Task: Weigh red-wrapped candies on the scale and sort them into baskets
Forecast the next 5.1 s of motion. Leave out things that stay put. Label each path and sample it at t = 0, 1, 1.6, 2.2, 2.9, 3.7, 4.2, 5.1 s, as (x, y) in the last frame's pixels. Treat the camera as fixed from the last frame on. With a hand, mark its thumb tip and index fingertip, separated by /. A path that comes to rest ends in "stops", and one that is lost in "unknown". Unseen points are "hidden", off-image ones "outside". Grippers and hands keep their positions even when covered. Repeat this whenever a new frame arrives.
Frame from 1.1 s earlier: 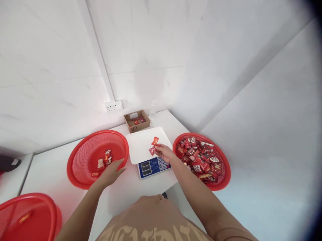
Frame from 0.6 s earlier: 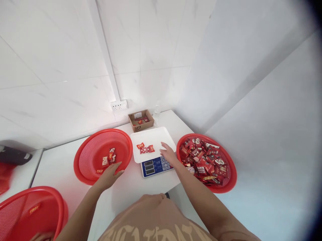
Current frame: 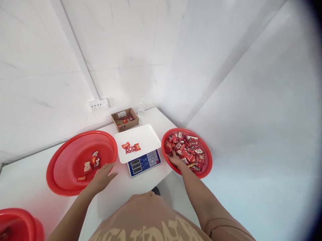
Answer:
red plastic basket: (82, 162) (82, 162) (82, 162) (82, 162) (82, 162) (82, 162) (82, 162) (80, 186)
handful of red candy packets: hidden hidden hidden (179, 143) (136, 149) stops
left hand: (117, 171)/(115, 164) (116, 171)/(115, 164) (116, 172)/(115, 164) (115, 174)/(114, 166) (112, 182)/(112, 171) (113, 183)/(113, 171) (111, 183)/(113, 174) (59, 206)/(49, 189)
right hand: (166, 155)/(173, 150) (169, 155)/(172, 149) (167, 152)/(168, 149) (173, 143)/(172, 145) (137, 148)/(137, 145) (143, 153)/(141, 147) (154, 150)/(153, 147) (167, 160)/(167, 160)

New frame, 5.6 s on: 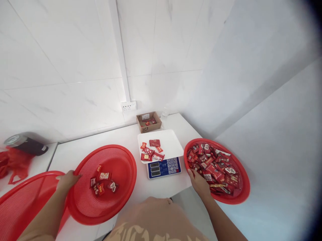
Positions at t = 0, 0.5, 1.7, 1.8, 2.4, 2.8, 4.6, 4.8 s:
red plastic basket: (94, 178) (52, 194) stops
red plastic basket: (30, 204) hidden (107, 146) (111, 147) stops
small bunch of red candies: (147, 149) (147, 149) (147, 149) (147, 149) (148, 158) (127, 146) hidden (108, 151)
handful of red candy packets: (156, 151) (156, 151) (156, 151) (156, 151) (156, 151) (156, 151) (119, 146) (119, 150)
right hand: (190, 170)/(189, 171) (189, 170)/(189, 171) (189, 170)/(189, 171) (189, 170)/(189, 171) (189, 170)/(189, 171) (190, 170)/(189, 171) (192, 168)/(191, 166) (199, 174)/(204, 168)

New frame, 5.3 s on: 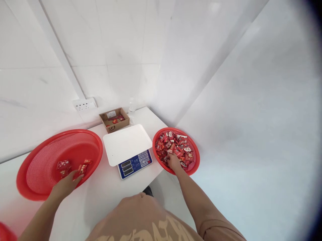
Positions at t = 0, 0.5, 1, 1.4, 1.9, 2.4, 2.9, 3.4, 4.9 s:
small red and white candies: hidden (166, 137) (126, 142) (117, 143) stops
red and gold candy bar: hidden hidden (130, 146) (126, 153) (122, 153) stops
red candy packet with white logo: hidden hidden hidden hidden hidden (174, 150) (139, 143) (136, 142) (132, 147)
red square candy packet: hidden hidden hidden hidden hidden (176, 152) (142, 148) (128, 146) (125, 148)
right hand: (168, 159)/(166, 155) (164, 142)/(165, 141) (126, 145)/(125, 141) (131, 150)/(128, 145) (161, 152)/(163, 145) (174, 149)/(174, 148) (140, 143)/(141, 141) (130, 144)/(132, 139) (158, 163)/(159, 157)

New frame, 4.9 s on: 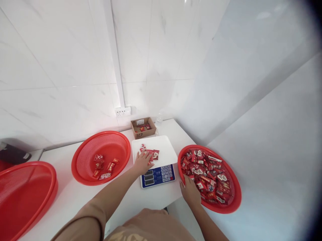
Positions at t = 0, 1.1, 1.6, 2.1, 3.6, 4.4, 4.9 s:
red plastic basket: (24, 199) (24, 199) (24, 199) hidden (101, 158) stops
red plastic basket: (101, 158) (101, 158) (84, 169) (52, 191) stops
red and gold candy bar: (146, 159) (142, 163) (142, 163) (142, 163) (140, 163) (113, 165) (113, 165)
red square candy packet: (150, 155) (149, 159) (149, 159) (149, 159) (148, 162) (98, 165) (98, 165)
left hand: (154, 164)/(152, 154) (87, 171)/(74, 167) unknown

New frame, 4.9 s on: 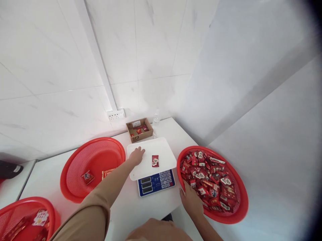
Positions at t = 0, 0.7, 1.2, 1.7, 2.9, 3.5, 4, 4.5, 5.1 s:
small red and white candies: (140, 151) (150, 159) (112, 166) (110, 167) stops
red candy packet with white logo: (155, 161) (154, 161) (114, 168) (107, 180) stops
handful of red-wrapped candies: hidden hidden hidden (196, 182) (199, 172) (144, 159) (144, 159) (143, 158) (146, 159)
left hand: (140, 155)/(144, 153) (152, 164)/(155, 164) (118, 166)/(116, 160) (129, 173)/(129, 167) (133, 177)/(135, 173) (128, 182)/(131, 176) (137, 169)/(136, 159) (145, 165)/(141, 155) (148, 153)/(145, 146)
right hand: (183, 189)/(184, 181) (182, 189)/(183, 180) (188, 187)/(192, 177) (197, 188)/(194, 182) (200, 168)/(202, 166) (149, 160)/(151, 154) (154, 172)/(152, 163) (183, 185)/(184, 178) (183, 184)/(182, 179)

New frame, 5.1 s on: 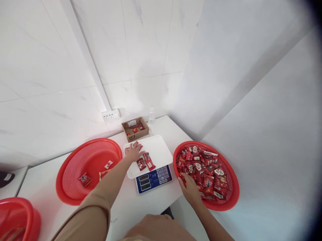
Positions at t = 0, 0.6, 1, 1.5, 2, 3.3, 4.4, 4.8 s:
red plastic basket: (90, 171) (90, 171) (90, 171) (90, 171) (89, 181) hidden (68, 240) (68, 240)
red plastic basket: (16, 221) (16, 221) (16, 221) (16, 221) (16, 221) (16, 221) outside (12, 202)
left hand: (145, 151)/(142, 145) (155, 169)/(156, 162) (145, 167)/(143, 155) (130, 168)/(127, 159) (105, 193)/(104, 183) unknown

